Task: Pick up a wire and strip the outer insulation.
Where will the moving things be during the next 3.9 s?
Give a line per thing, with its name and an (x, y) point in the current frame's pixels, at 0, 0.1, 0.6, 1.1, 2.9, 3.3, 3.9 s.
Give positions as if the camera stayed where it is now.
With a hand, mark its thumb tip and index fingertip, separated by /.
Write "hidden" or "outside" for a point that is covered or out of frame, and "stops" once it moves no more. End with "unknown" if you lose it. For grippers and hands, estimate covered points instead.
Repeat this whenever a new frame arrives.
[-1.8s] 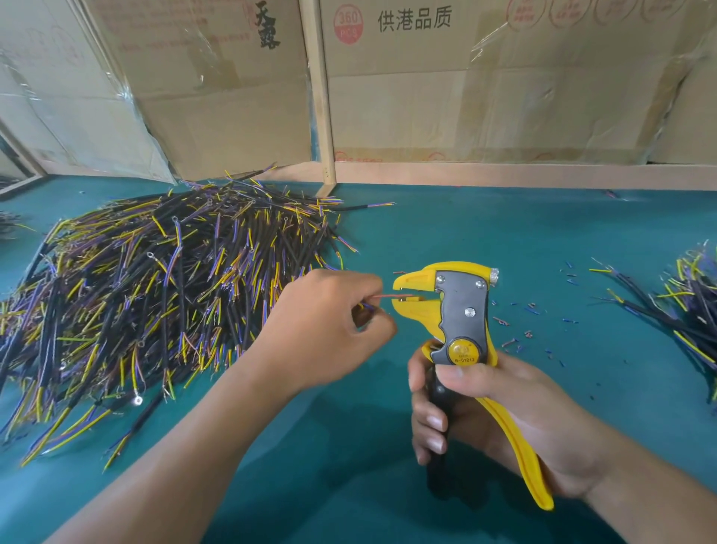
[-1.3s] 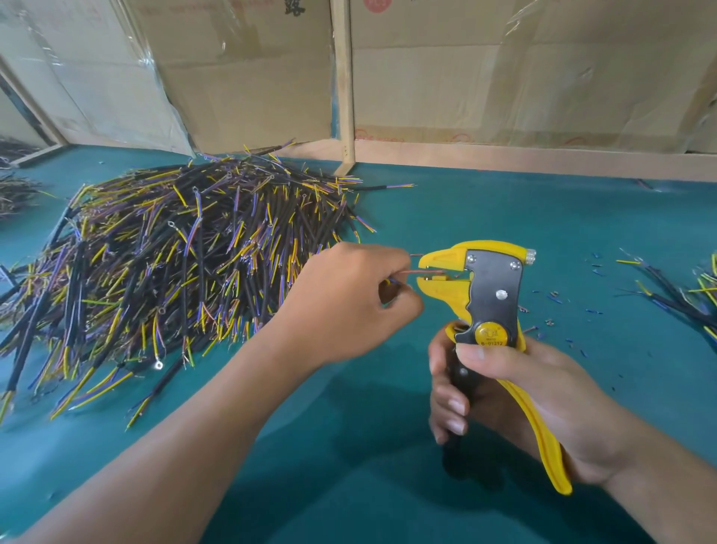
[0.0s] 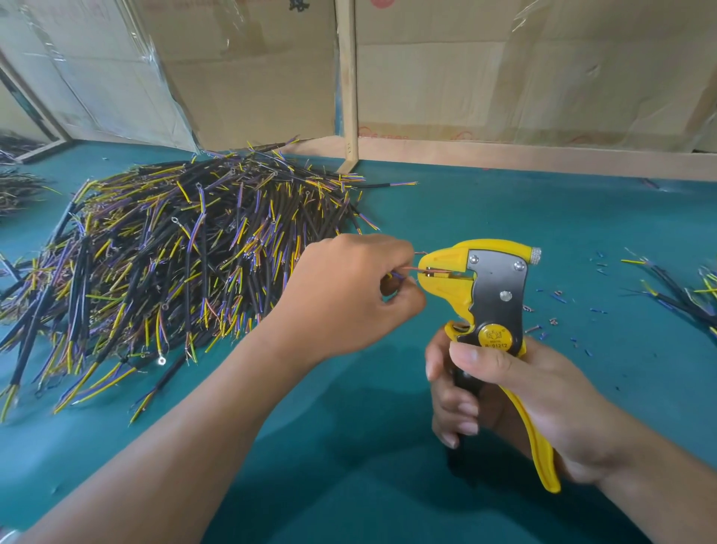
yellow and black wire stripper: (494, 338) (494, 337) (493, 338) (494, 336) hidden hidden (512, 330)
short black multi-core wire: (392, 280) (392, 281) (394, 285) (391, 280) (378, 260) (390, 273) (399, 281)
left hand: (409, 283)/(390, 286) (409, 282)/(390, 285) (412, 288)/(399, 290) (406, 284)/(389, 285) (396, 239)/(391, 263) (411, 259)/(404, 280) (419, 264)/(413, 285)

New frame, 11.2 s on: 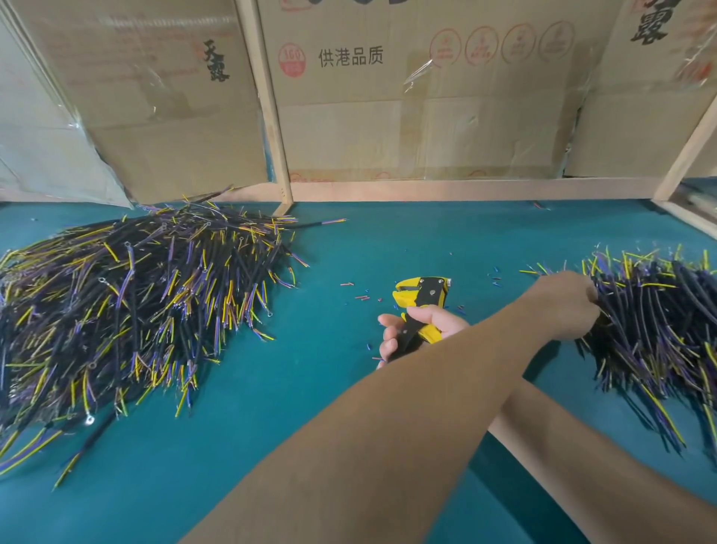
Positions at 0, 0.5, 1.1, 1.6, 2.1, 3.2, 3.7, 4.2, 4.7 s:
short black multi-core wire: hidden hidden hidden hidden hidden (370, 350) (370, 352) (364, 349) (358, 339)

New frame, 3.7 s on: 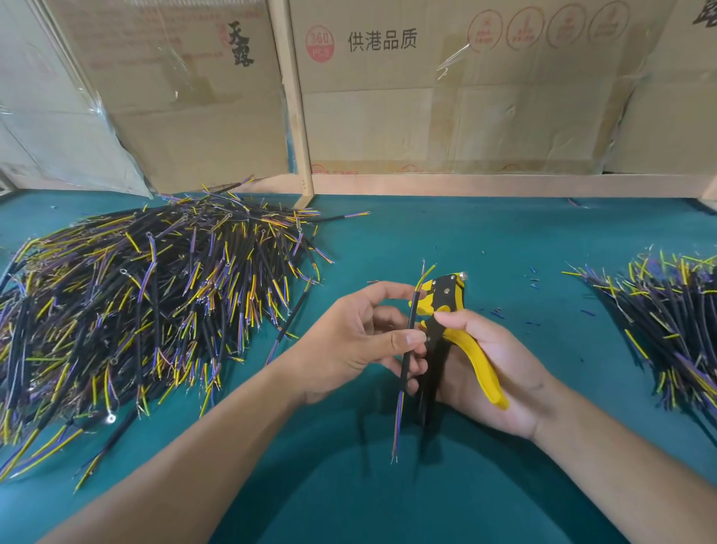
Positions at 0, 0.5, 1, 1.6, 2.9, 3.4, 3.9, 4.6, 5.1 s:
yellow and black wire stripper: (444, 328) (443, 327) (442, 327) (442, 325) (440, 325) (444, 323) (446, 331) (447, 333) (458, 331)
short black multi-core wire: (407, 357) (400, 353) (396, 343) (385, 323) (363, 286) (345, 283) (362, 293) stops
left hand: (420, 334)/(421, 299) (414, 325)/(414, 294) (409, 318)/(403, 279) (404, 307)/(400, 249) (371, 277)/(379, 268) (363, 270)/(378, 263) (375, 286)/(390, 273) (377, 284)/(385, 275) (387, 291)/(389, 279)
right hand: (426, 317)/(405, 334) (426, 318)/(401, 331) (426, 317)/(400, 331) (427, 316)/(398, 332) (425, 320)/(397, 330) (417, 349)/(387, 332) (412, 357)/(386, 337) (411, 356)/(386, 346) (416, 338)/(398, 364)

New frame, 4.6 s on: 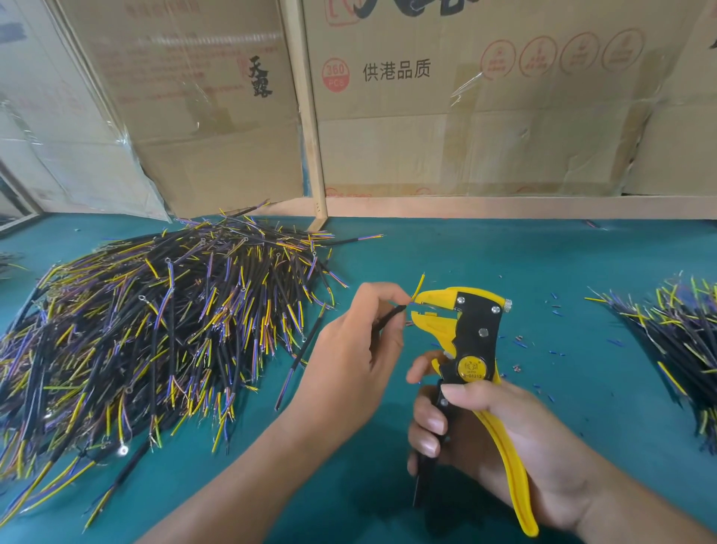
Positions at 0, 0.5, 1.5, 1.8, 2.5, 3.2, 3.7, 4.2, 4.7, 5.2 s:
yellow and black wire stripper: (472, 369) (484, 369) (497, 351) (480, 360) (474, 362) (473, 360) (472, 359) (471, 360) (471, 360) (465, 369)
short black multi-core wire: (380, 324) (383, 329) (367, 307) (366, 314) (367, 317) (362, 324) (391, 321) (398, 328) (394, 330) (356, 333)
left hand: (396, 315)/(404, 306) (406, 323)/(408, 310) (376, 301)/(388, 288) (391, 313)/(382, 312) (392, 305)/(399, 288) (393, 312)/(422, 298) (384, 313)/(400, 296) (397, 311)/(407, 334) (404, 334)/(405, 340) (383, 331)/(368, 337)
right hand: (434, 393)/(406, 381) (440, 375)/(419, 402) (449, 351)/(441, 376) (440, 366)/(420, 385) (435, 368)/(413, 386) (438, 366)/(415, 381) (438, 368)/(417, 384) (448, 373)/(424, 388) (437, 369)/(414, 384) (434, 380)/(409, 396)

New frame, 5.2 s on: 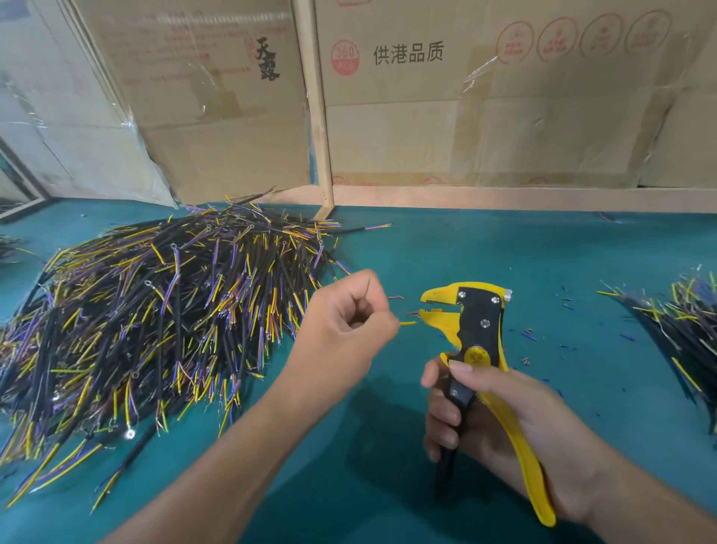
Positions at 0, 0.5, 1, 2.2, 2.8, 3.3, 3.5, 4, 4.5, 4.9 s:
yellow and black wire stripper: (476, 360) (475, 368) (477, 375) (480, 362) (475, 372) (478, 376) (484, 375) (494, 360) (499, 348) (492, 352)
short black multi-core wire: (364, 322) (369, 315) (373, 317) (376, 314) (386, 319) (388, 322) (389, 323) (388, 324) (377, 311) (374, 314)
left hand: (392, 320)/(377, 326) (394, 317)/(382, 305) (399, 323)/(386, 300) (403, 321)/(391, 323) (397, 335)/(394, 329) (403, 338)/(400, 332) (402, 339)/(399, 333) (400, 339)/(396, 333) (393, 336)/(390, 317) (408, 311)/(394, 309)
right hand: (444, 371)/(417, 386) (443, 385)/(415, 399) (446, 395)/(413, 408) (445, 374)/(419, 393) (440, 386)/(412, 403) (441, 389)/(416, 411) (440, 381)/(419, 416) (458, 359)/(429, 399) (451, 350)/(418, 365) (457, 352)/(413, 366)

